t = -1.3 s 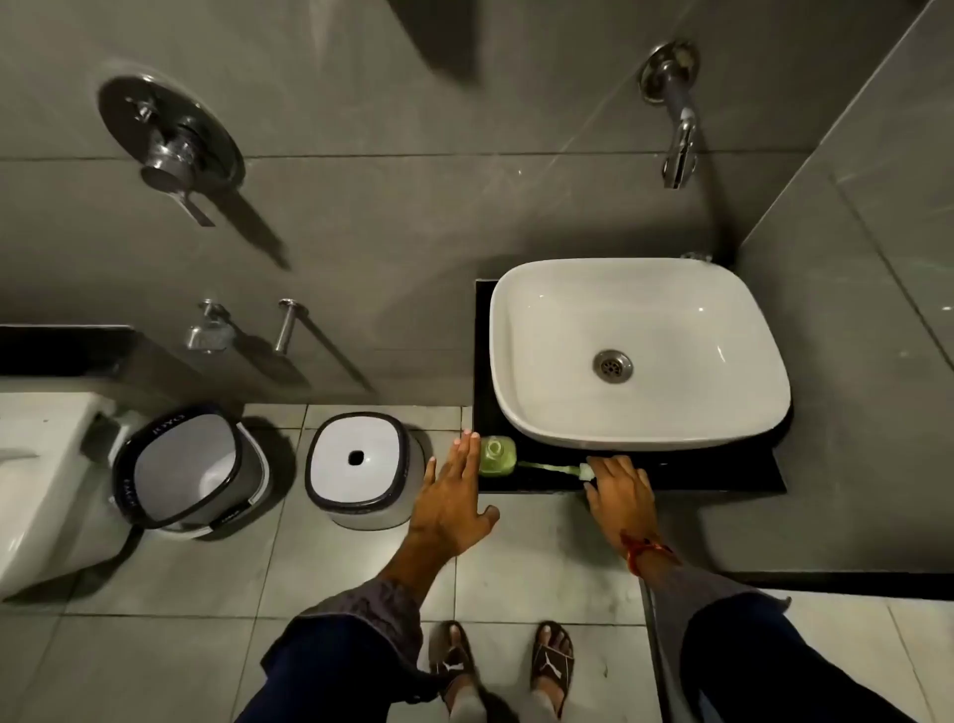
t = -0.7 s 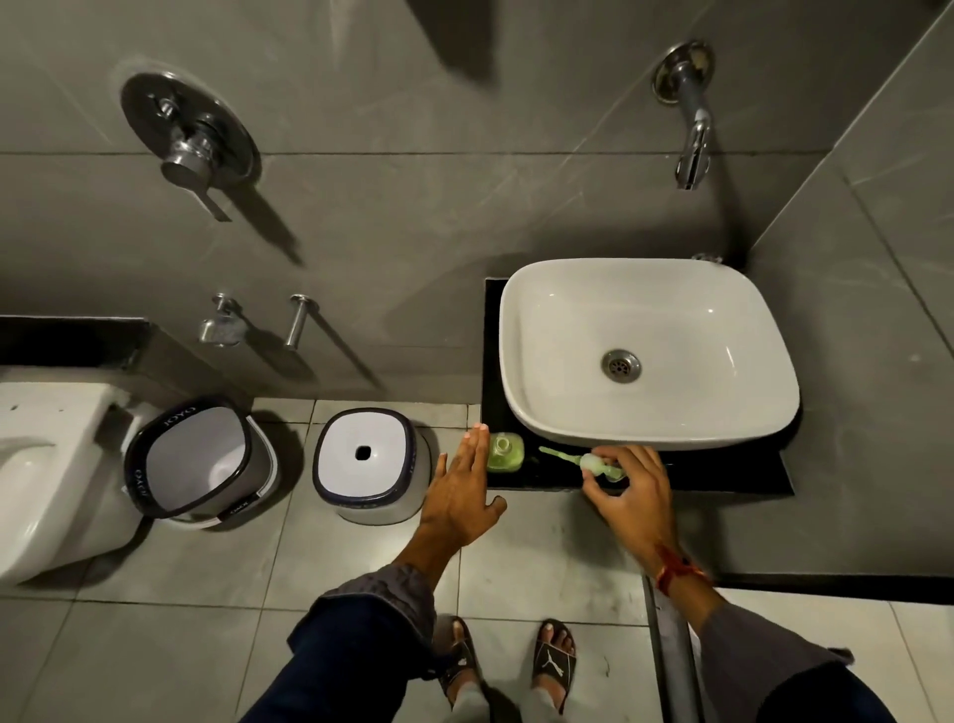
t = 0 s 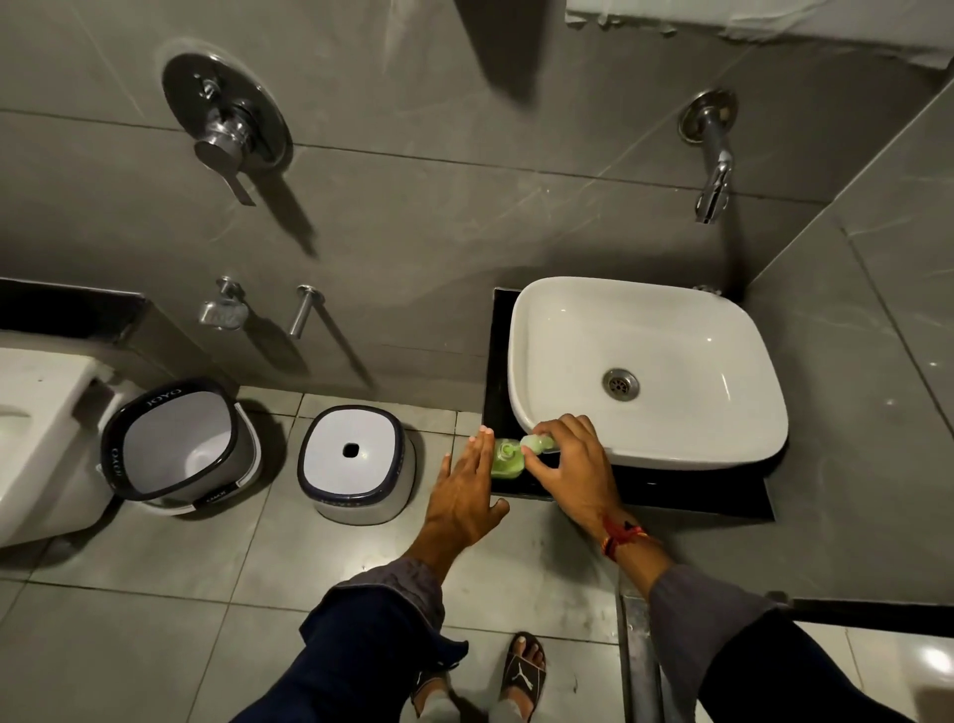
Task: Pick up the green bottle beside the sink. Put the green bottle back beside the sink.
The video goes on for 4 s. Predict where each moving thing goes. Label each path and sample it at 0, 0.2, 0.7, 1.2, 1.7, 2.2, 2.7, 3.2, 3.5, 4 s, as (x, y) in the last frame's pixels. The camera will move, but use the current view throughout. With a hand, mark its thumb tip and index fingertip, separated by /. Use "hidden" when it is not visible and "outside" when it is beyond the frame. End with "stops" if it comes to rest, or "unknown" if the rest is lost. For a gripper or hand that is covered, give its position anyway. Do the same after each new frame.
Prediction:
pale green pump top with tube: (534, 444) (518, 443) (505, 438) (500, 438) (503, 439) (501, 434) (506, 438) (504, 445) stops
left hand: (509, 500)/(487, 430) (513, 499)/(492, 430) (503, 493)/(491, 425) (495, 495)/(487, 427) (493, 494)/(486, 426) (491, 496)/(483, 433) (489, 497)/(484, 430) (494, 500)/(485, 431) stops
right hand: (528, 450)/(536, 437) (511, 451)/(518, 431) (499, 440)/(510, 418) (492, 434)/(503, 416) (501, 441)/(504, 429) (492, 437)/(509, 428) (489, 439)/(514, 431) (501, 451)/(503, 434) (490, 454)/(508, 432) (501, 450)/(513, 438)

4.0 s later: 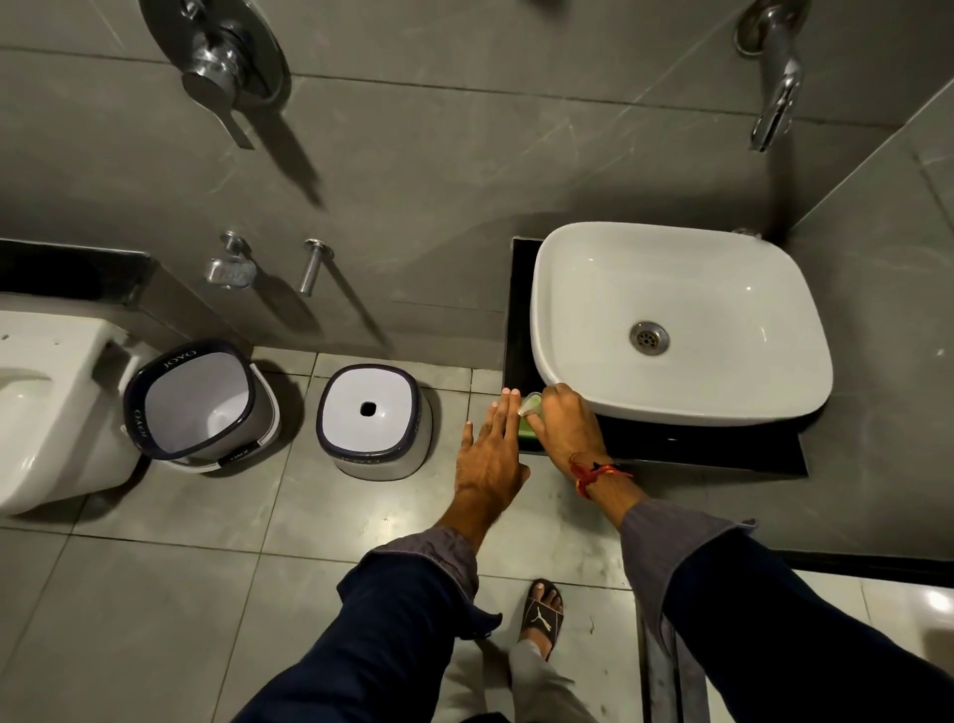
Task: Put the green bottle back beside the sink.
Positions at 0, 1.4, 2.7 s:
left hand: (523, 465)/(512, 393) (544, 452)/(514, 397) (517, 416)/(521, 407)

